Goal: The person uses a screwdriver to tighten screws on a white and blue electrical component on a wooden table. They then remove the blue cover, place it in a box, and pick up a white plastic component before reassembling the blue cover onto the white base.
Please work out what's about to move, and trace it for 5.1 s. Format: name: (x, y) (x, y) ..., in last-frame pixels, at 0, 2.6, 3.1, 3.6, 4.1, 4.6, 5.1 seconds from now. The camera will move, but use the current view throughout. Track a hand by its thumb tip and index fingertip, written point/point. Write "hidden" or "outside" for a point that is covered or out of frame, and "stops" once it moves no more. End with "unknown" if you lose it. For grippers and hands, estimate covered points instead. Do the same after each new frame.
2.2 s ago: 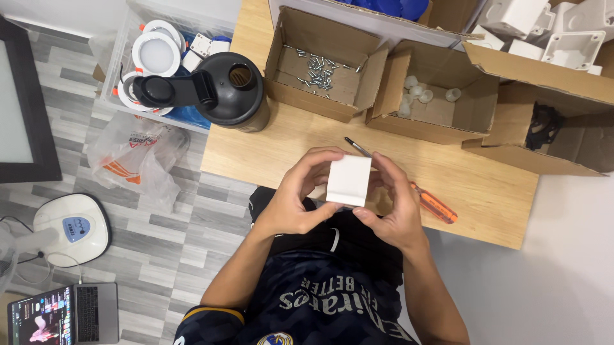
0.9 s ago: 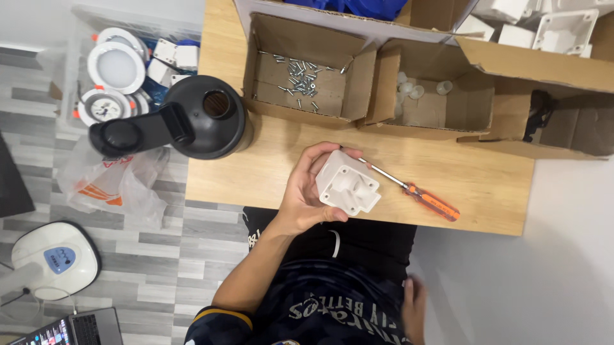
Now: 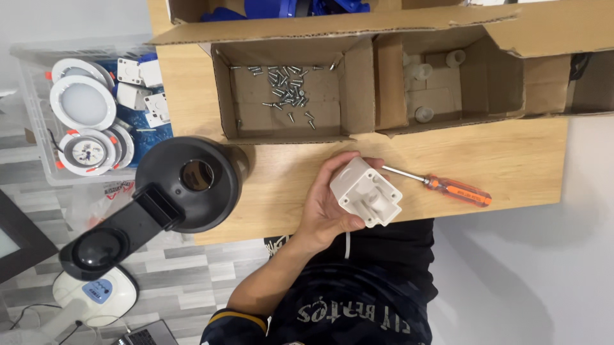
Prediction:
white plastic housing box: (366, 193) (369, 191) (364, 189) (386, 191) (458, 222) (474, 231) (463, 230)
left hand: (365, 225)/(356, 152) (366, 218)/(360, 149) (351, 209)/(357, 146) (370, 214)/(374, 147) (447, 243)/(448, 200) (499, 266)/(549, 214) (476, 264)/(480, 181)

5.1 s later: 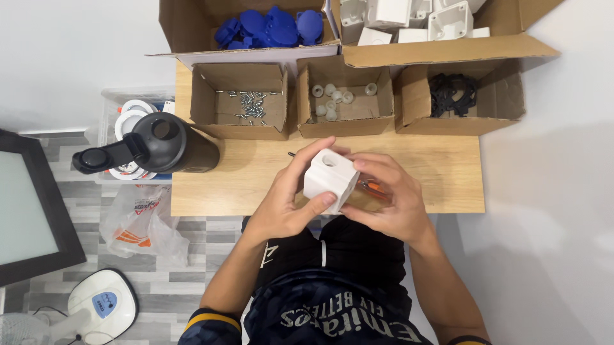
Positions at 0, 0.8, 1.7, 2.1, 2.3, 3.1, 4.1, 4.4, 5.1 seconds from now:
white plastic housing box: (331, 179) (329, 170) outside hidden hidden hidden (395, 16) stops
white socket with blue cover: hidden hidden hidden hidden hidden (188, 141) (200, 221) (271, 189) (302, 194)
small white plastic cap: hidden hidden hidden hidden hidden hidden (220, 211) (279, 187) hidden
left hand: (332, 198)/(332, 138) (335, 201)/(323, 182) (330, 271)/(333, 259) (282, 255)/(279, 238) (232, 244)/(229, 233) (184, 151)/(182, 130) (233, 235)/(185, 209) (298, 208)/(269, 174) (324, 211)/(308, 176)
right hand: (336, 207)/(355, 161) (341, 200)/(348, 151) (431, 6)/outside (311, 193)/(310, 175) (277, 219)/(273, 209) (276, 217)/(276, 211) (293, 230)/(287, 219) (298, 201)/(293, 186) (318, 193)/(302, 193)

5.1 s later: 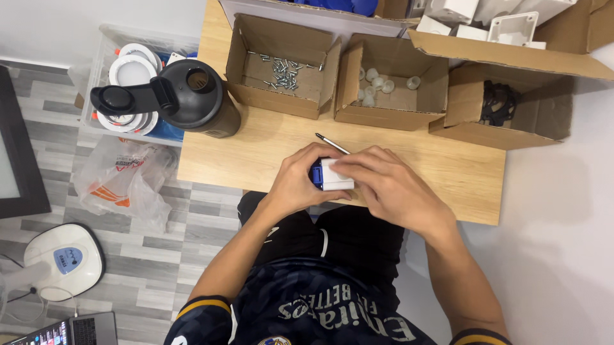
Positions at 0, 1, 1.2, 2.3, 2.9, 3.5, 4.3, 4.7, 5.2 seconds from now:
small white plastic cap: hidden hidden hidden hidden hidden hidden (359, 146) (395, 99) hidden
left hand: (348, 195)/(340, 157) (348, 194)/(338, 157) (349, 194)/(340, 157) (349, 194)/(340, 156) (348, 193)/(340, 156) (348, 193)/(340, 156) (350, 194)/(339, 157) (344, 196)/(349, 165) (332, 193)/(357, 175)
right hand: (352, 176)/(336, 173) (345, 186)/(330, 173) (348, 178)/(333, 178) (350, 176)/(336, 178) (350, 177)/(338, 175) (351, 176)/(338, 176) (359, 156)/(358, 145) (389, 105)/(396, 102) (424, 159)/(435, 149)

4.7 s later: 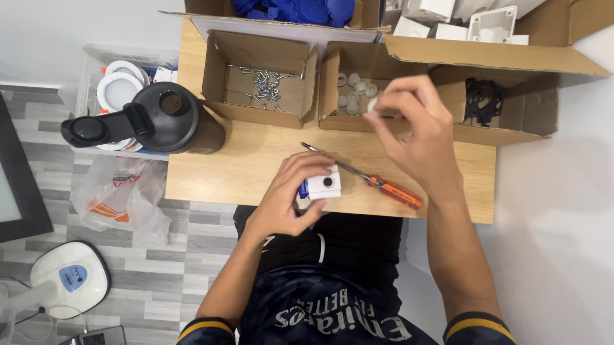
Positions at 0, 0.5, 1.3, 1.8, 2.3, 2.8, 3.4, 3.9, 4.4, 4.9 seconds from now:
white socket with blue cover: (319, 183) (325, 184) (323, 165) (322, 171) stops
orange-handled screwdriver: (370, 179) (370, 179) (404, 188) (415, 218) (410, 218) (408, 214) stops
left hand: (330, 206)/(334, 175) (319, 203)/(342, 185) (337, 188)/(326, 148) (339, 192)/(319, 156) (336, 195)/(318, 159) (336, 197)/(318, 160) (329, 191)/(320, 160) (323, 191)/(319, 158) stops
right hand: (368, 113)/(374, 110) (410, 163)/(419, 153) (429, 206)/(434, 192) (451, 235)/(452, 226) (451, 228)/(442, 224) (437, 228)/(436, 216) (443, 211)/(429, 210) (427, 228)/(443, 209) (436, 226)/(443, 217) (442, 216)/(434, 213)

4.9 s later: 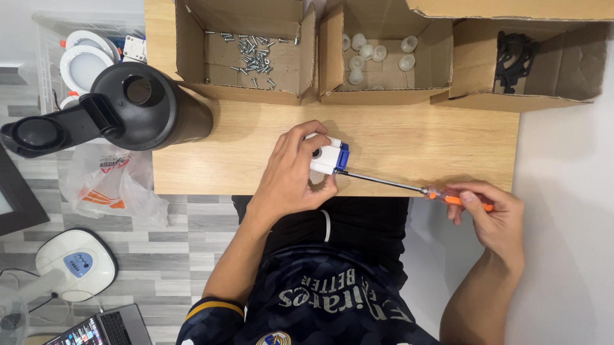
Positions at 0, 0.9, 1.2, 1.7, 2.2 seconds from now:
right hand: (462, 193)/(452, 190) (454, 206)/(462, 193) (449, 210)/(465, 185) (464, 212)/(469, 201) (470, 201)/(458, 196)

